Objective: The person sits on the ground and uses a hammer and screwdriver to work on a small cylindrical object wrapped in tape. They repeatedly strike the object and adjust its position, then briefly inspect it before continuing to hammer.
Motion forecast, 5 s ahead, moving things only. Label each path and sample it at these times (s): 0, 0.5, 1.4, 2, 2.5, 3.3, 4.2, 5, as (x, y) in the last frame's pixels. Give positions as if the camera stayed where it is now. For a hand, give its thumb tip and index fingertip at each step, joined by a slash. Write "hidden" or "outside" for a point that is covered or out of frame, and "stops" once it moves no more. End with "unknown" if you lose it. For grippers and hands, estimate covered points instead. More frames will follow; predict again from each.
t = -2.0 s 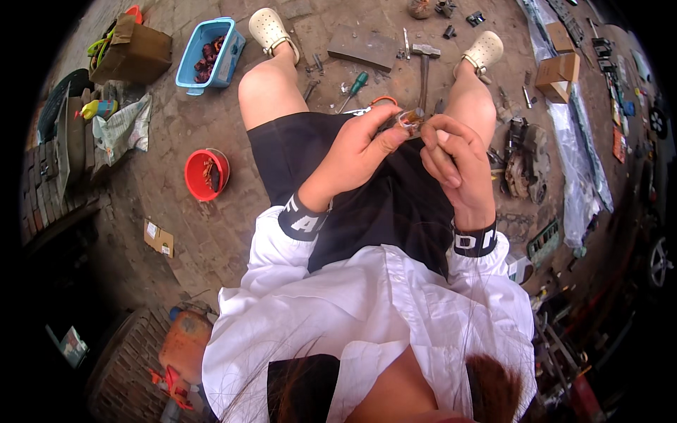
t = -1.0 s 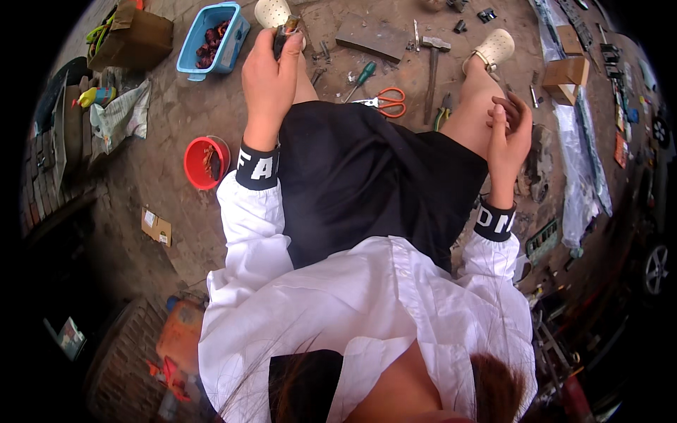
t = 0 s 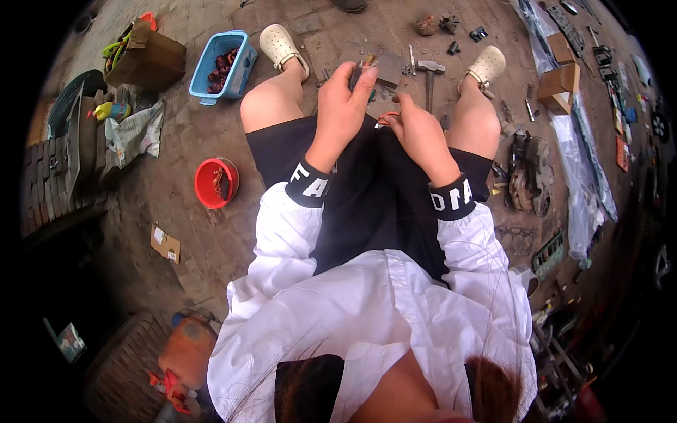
small dark cylindrical coil: (362, 72) (376, 94) (387, 101) (413, 114) (418, 124) (412, 125) (413, 135) (406, 121)
left hand: (359, 73)/(356, 82) (378, 86)/(383, 105) (397, 111)/(394, 100) (414, 128)/(412, 112) (410, 134)/(412, 114) (412, 139)/(418, 119) (404, 145)/(414, 124) (402, 133)/(404, 117)
right hand: (390, 114)/(399, 102) (403, 95)/(403, 78) (437, 88)/(425, 90) (438, 125)/(440, 130) (459, 127)/(453, 136) (437, 123)/(435, 120) (444, 145)/(434, 147) (439, 122)/(434, 121)

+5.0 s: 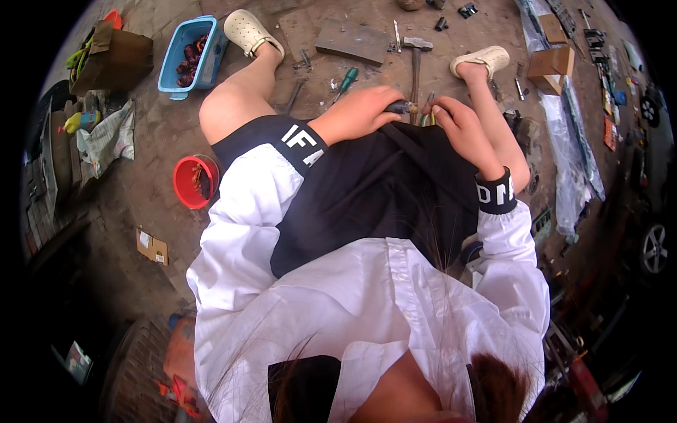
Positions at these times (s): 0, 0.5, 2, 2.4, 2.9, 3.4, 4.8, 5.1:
small dark cylindrical coil: (398, 107) (341, 59) (361, 37) stops
hammer with dark wooden handle: (416, 67) (416, 67) (420, 73) (467, 55) (434, 68) (415, 69) outside outside
left hand: (393, 120)/(395, 102) (346, 67)/(339, 57) (326, 3)/(316, 7) outside (338, 4)/outside (327, 6)/(318, 3) (337, 19)/(326, 7) outside/(401, 0)
right hand: (434, 108)/(427, 107) (412, 85)/(413, 84) (424, 65)/(415, 77) (457, 64)/(443, 83) (434, 74)/(426, 97) (414, 76)/(411, 99) outside/(432, 10) (398, 14)/(379, 44)

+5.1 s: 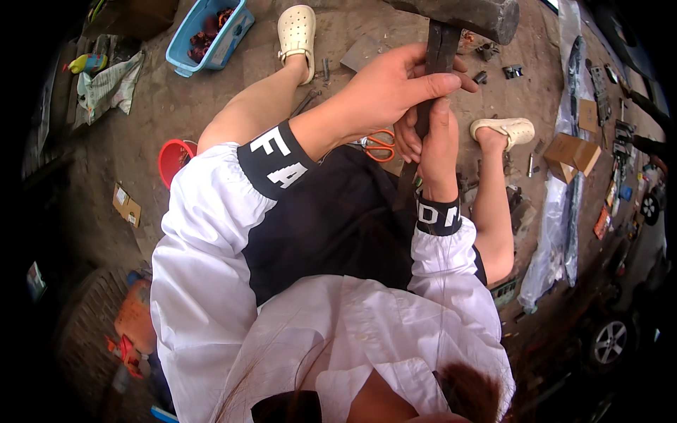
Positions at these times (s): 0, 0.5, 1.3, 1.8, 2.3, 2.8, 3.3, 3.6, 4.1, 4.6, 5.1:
small dark cylindrical coil: (396, 71) (396, 71) (396, 71) (396, 71) (425, 117) (398, 76) (389, 72) (389, 72) (389, 72) (401, 75) (396, 74)
hammer with dark wooden handle: (437, 69) (486, 82) (405, 94) (452, 123) (468, 143) (460, 119) (457, 83) (405, 96) (529, 58) (510, 123) (497, 131)
left hand: (456, 81)/(459, 74) (418, 61)/(409, 35) (305, 22)/(309, 7) (414, 141)/(412, 132) (414, 125)/(413, 114) (384, 65)/(379, 51) (300, 76)/(294, 45) (289, 69)/(279, 42) (304, 80)/(301, 60) (390, 76)/(387, 61) (385, 75)/(387, 70)
right hand: (448, 95)/(411, 120) (482, 111)/(451, 125) (406, 113)/(403, 130) (452, 128)/(436, 143) (467, 145)/(452, 158) (459, 133)/(438, 148) (433, 108)/(425, 112) (402, 117)/(398, 133) (517, 85)/(487, 98) (503, 141)/(470, 147) (491, 144)/(464, 153)

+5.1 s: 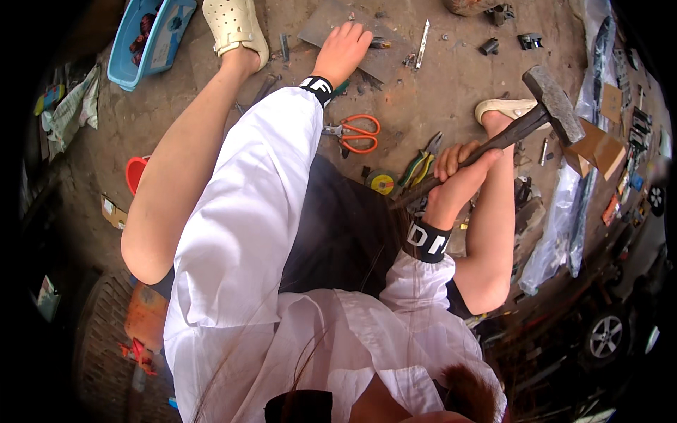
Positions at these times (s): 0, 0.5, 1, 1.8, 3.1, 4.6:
small dark cylindrical coil: (376, 43) (368, 46) hidden hidden (357, 30) (241, 69)
hammer with dark wooden handle: (512, 133) (483, 118) (653, 188) (417, 60) (417, 80) (638, 85)
left hand: (361, 45)/(364, 38) (360, 56)/(355, 45) outside (245, 160)/(245, 126) (348, 40)/(346, 27) (183, 193)/(171, 154)
right hand: (502, 151)/(463, 159) (474, 138)/(441, 155) (628, 166)/(545, 118) (405, 90)/(394, 111) (424, 85)/(417, 114) (572, 93)/(510, 76)

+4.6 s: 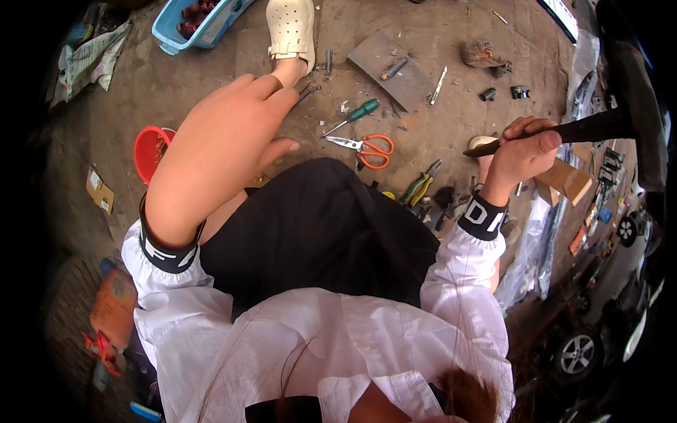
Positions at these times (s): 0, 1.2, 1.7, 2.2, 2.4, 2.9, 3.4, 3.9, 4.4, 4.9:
small dark cylindrical coil: (395, 68) (395, 68) outside outside outside (541, 199) (539, 228) (532, 225) (525, 226) (506, 204)
hammer with dark wooden handle: (587, 129) (417, 96) (424, 113) (454, 127) (453, 126) (527, 195) stops
left hand: (282, 142)/(291, 101) (321, 44)/(314, 29) outside outside outside (474, 153)/(511, 122) (478, 176)/(509, 159) (471, 185)/(494, 164) (485, 185)/(468, 172) (468, 191)/(483, 161)
right hand: (558, 136)/(523, 124) (409, 119)/(408, 134) (417, 139)/(407, 154) (444, 132)/(436, 140) (432, 129)/(424, 133) (510, 144)/(482, 123) (507, 202)/(517, 170) (497, 202)/(509, 173) (504, 198)/(504, 178) (510, 187)/(492, 173)

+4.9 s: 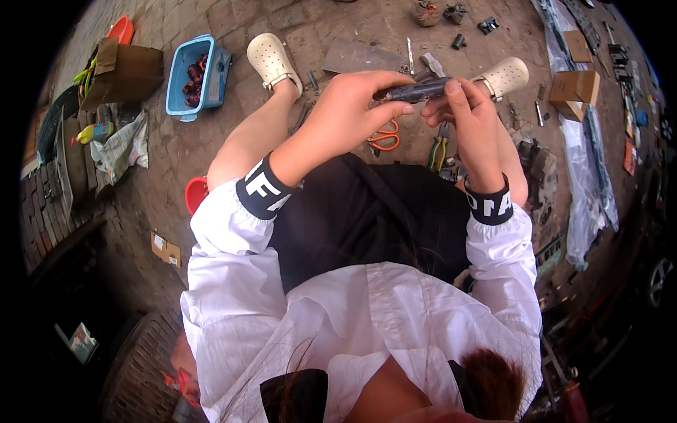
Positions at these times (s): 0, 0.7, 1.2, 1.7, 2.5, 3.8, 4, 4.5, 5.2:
small dark cylindrical coil: (415, 91) (429, 101) (425, 107) (409, 101) (385, 118) (352, 58) (354, 55) (359, 51) (359, 51)
hammer with dark wooden handle: (422, 74) (422, 74) (422, 74) (422, 74) (422, 74) (422, 74) (422, 74) (392, 64) (418, 74)
left hand: (406, 109)/(408, 81) (410, 108)/(410, 89) (413, 105)/(412, 106) (409, 108)/(405, 84) (401, 104)/(397, 82) (312, 83)/(303, 54) (309, 99)/(306, 63) (318, 112)/(320, 75) (332, 109)/(331, 86)
right hand: (444, 85)/(430, 87) (446, 82)/(431, 82) (449, 79)/(431, 88) (447, 79)/(426, 78) (434, 88)/(422, 76) (371, 70)/(375, 68) (377, 70)/(383, 65) (385, 98)/(397, 105) (443, 83)/(434, 86)

